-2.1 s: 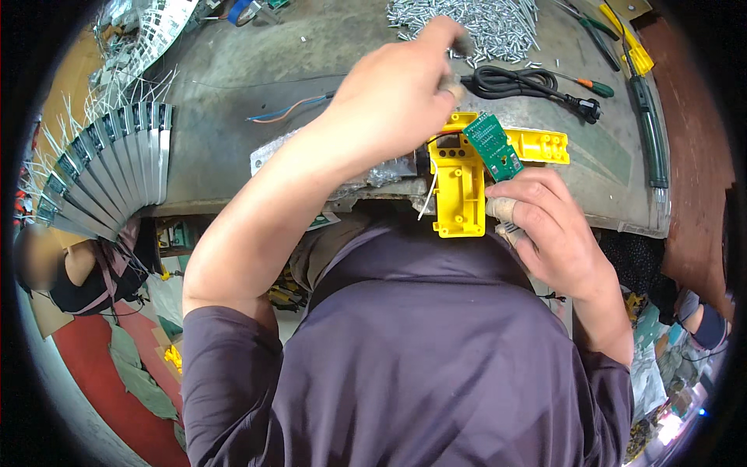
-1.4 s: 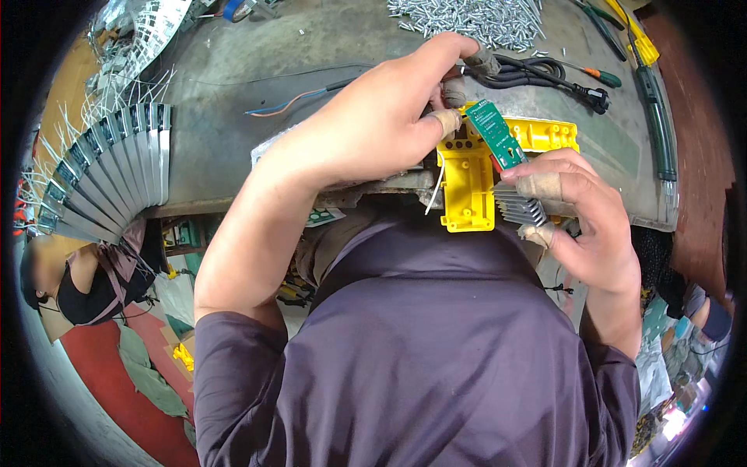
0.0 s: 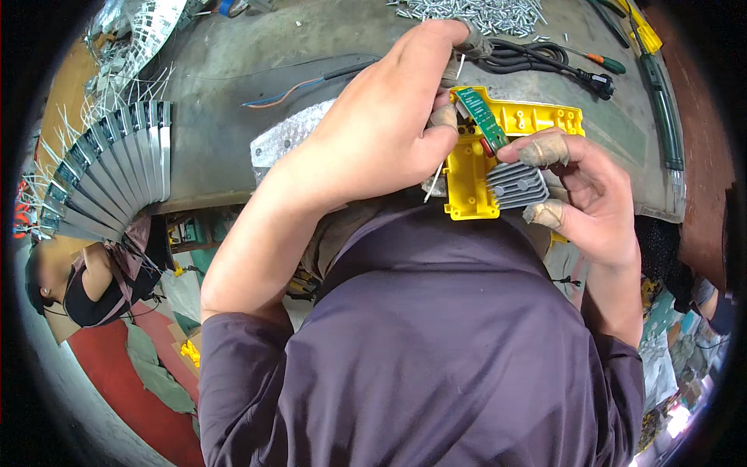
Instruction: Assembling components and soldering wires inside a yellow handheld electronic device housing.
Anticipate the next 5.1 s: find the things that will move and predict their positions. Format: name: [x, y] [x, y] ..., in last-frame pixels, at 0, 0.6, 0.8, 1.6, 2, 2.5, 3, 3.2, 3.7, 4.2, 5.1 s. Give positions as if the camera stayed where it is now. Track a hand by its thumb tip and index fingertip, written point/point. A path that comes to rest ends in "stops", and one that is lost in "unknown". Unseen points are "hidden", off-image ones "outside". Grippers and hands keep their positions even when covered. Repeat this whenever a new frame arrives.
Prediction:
green circuit board with heat sink: [482, 121] [484, 128] [485, 149] [468, 129] [460, 136] [466, 136] [465, 145] [472, 145] [471, 138] stops
black and yellow soldering iron: hidden hidden hidden hidden hidden hidden hidden hidden hidden outside [592, 109]
thin solder wire: [259, 69] [259, 69] [259, 69] [259, 69] [259, 69] [259, 69] [259, 69] [259, 69] [259, 69] [254, 73] [307, 87]
short white lead wire: [434, 181] [457, 158] hidden hidden hidden hidden [452, 170] [452, 147] [454, 165] stops
left hand: [435, 116]/[463, 43] [448, 142]/[467, 89] [462, 129]/[488, 92] [441, 108]/[445, 31] [442, 106]/[445, 38] [448, 230]/[443, 180] [434, 218]/[440, 200] [428, 199]/[430, 157] [336, 54]/[343, 22] [380, 82]/[368, 29] [420, 121]/[423, 74]
right hand: [529, 218]/[520, 150] [513, 228]/[508, 170] [502, 231]/[495, 179] [491, 211]/[472, 175] [497, 212]/[464, 176] [511, 185]/[472, 117] [508, 181]/[457, 115] [519, 176]/[470, 104] outside unknown

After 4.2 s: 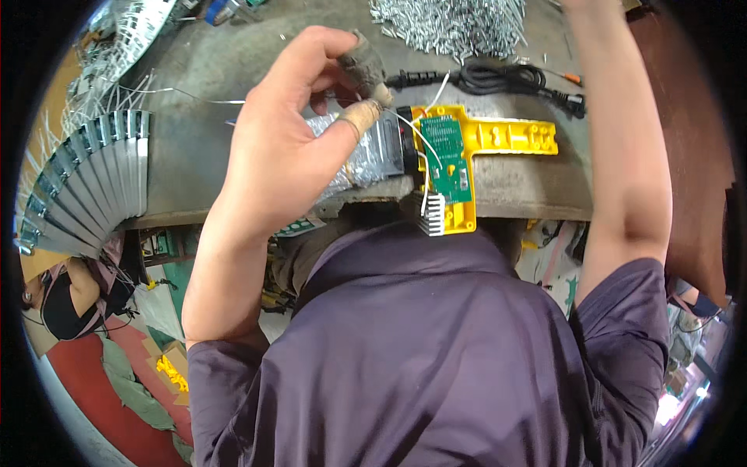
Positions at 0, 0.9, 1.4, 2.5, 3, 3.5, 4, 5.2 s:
black and yellow soldering iron: outside [557, 124] [554, 123] [543, 142] [547, 145] [547, 146] [573, 143] [571, 136]
thin solder wire: [233, 103] [276, 117] [276, 119] [271, 121] [272, 121] [275, 120] [280, 116] [242, 96]
left hand: [354, 113]/[344, 61] [391, 148]/[395, 105] [390, 153]/[405, 122] [398, 169]/[409, 149] [397, 172]/[411, 157] [398, 176]/[417, 160] [390, 157]/[410, 145] [354, 88]/[365, 48]

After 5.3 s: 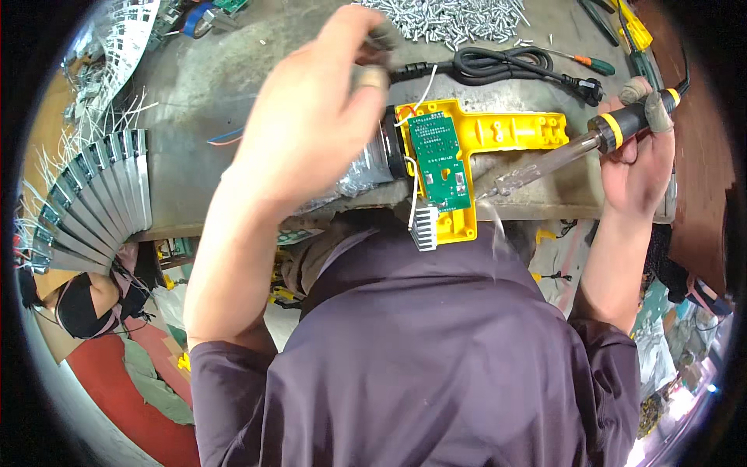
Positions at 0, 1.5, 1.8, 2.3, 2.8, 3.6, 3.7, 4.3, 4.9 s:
black and yellow soldering iron: [599, 135] [585, 142] [578, 145] [573, 145] [599, 145] [611, 140] [612, 141] [615, 143] [606, 142]
short white lead wire: [413, 196] [438, 192] stops
left hand: [367, 76]/[374, 28] [414, 177]/[447, 162] [408, 184]/[436, 183] [403, 184]/[433, 184] [396, 189]/[434, 185] [399, 180]/[438, 178] [399, 180]/[438, 178] [376, 191]/[431, 178] [420, 158]/[433, 70]
right hand: [653, 103]/[631, 90] [648, 108]/[622, 86] [646, 117]/[617, 94] [643, 118]/[612, 89] [669, 117]/[645, 93] [675, 124]/[649, 98] [674, 126]/[648, 98] [680, 130]/[653, 103] [672, 127]/[647, 102]

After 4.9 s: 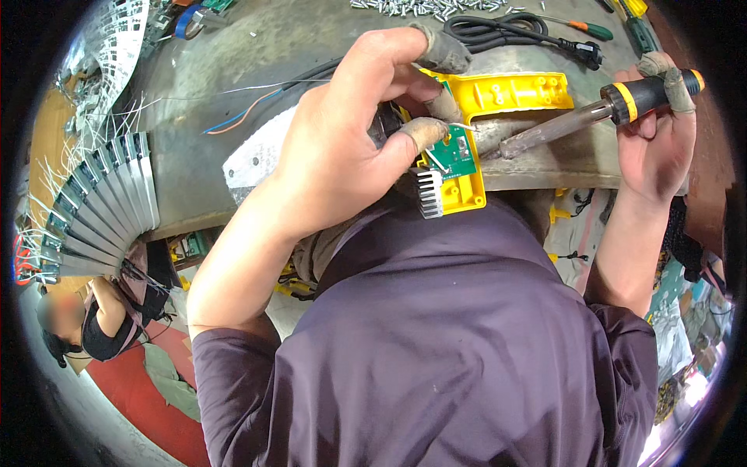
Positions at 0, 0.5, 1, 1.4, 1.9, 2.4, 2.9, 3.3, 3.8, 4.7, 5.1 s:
black and yellow soldering iron: [610, 105] [593, 102] [589, 98] [583, 94] [607, 98] [617, 93] [619, 96] [618, 93] [622, 100] [619, 82] [610, 78]
black power cord: [463, 33] [463, 33] [463, 33] [463, 33] [463, 33] [463, 33] [463, 33] [463, 33] [463, 33] [462, 21] [482, 27]
left hand: [418, 132]/[418, 40] [431, 139]/[457, 95] [430, 145]/[458, 109] [427, 150]/[457, 117] [427, 150]/[459, 114] [423, 149]/[452, 115] [440, 185]/[453, 119] [433, 253]/[448, 119] [329, 153]/[297, 131] outside [383, 71]/[378, 9]
right hand: [674, 86]/[646, 61] [656, 78]/[626, 53] [650, 75]/[617, 47] [638, 65]/[612, 43] [662, 73]/[631, 48] [672, 73]/[644, 47] [676, 75]/[650, 53] [673, 77]/[647, 51] [675, 86]/[649, 60] [678, 67]/[655, 45] [676, 70]/[646, 39]

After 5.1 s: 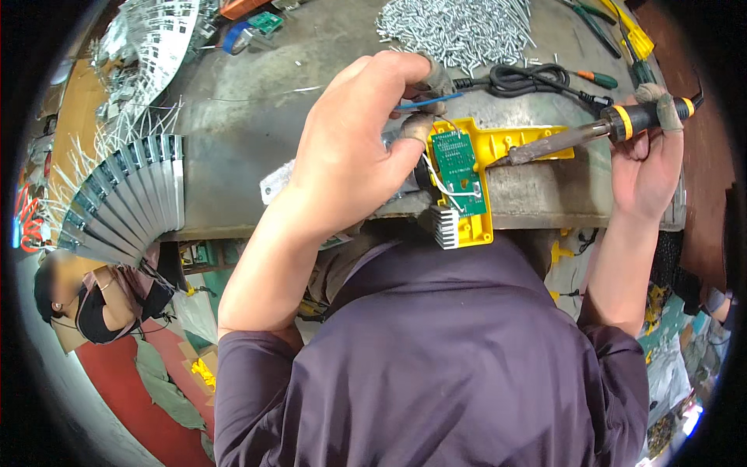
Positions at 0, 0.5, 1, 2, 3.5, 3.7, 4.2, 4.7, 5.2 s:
black and yellow soldering iron: [608, 126] [579, 141] [562, 143] [559, 144] [563, 149] stops
left hand: [415, 120]/[417, 67] [430, 164]/[463, 125] [432, 168]/[470, 145] [425, 177]/[472, 149] [428, 186]/[489, 153] stops
right hand: [669, 112]/[643, 87] [641, 111]/[615, 97] [631, 116]/[606, 96] [627, 119]/[606, 98] [633, 129]/[622, 104] [634, 137]/[623, 106] [635, 132]/[619, 107] [644, 131]/[617, 110] [638, 129]/[616, 107]

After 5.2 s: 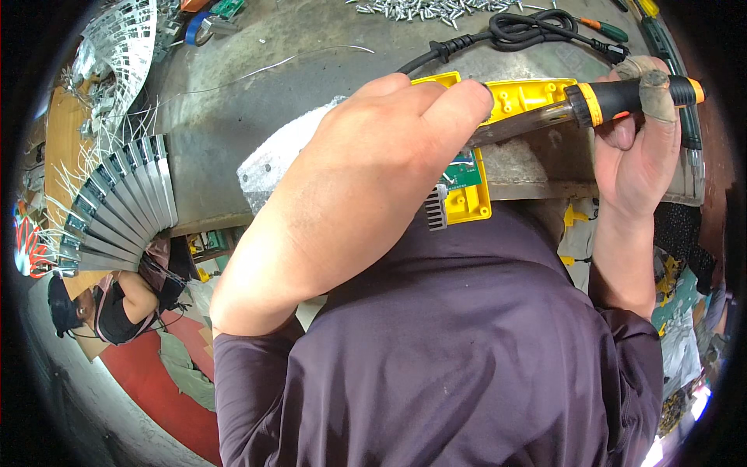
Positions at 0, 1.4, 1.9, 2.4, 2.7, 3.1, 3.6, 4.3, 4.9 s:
black and yellow soldering iron: [575, 107] [613, 109] [594, 96] [586, 92] [584, 91] [579, 87] [578, 90] [575, 90] [584, 92]
left hand: [414, 152]/[475, 111] [354, 157]/[327, 102] [421, 126]/[444, 82] [421, 138]/[453, 105] [421, 138]/[451, 94] [420, 145]/[451, 97] [425, 142]/[456, 102] [432, 142]/[468, 102] [432, 144]/[473, 102]
right hand: [657, 86]/[629, 60] [686, 101]/[656, 65] [659, 78]/[631, 50] [652, 72]/[623, 48] [649, 71]/[623, 50] [640, 61]/[618, 47] [641, 65]/[618, 51] [638, 64]/[616, 54] [650, 71]/[623, 50]

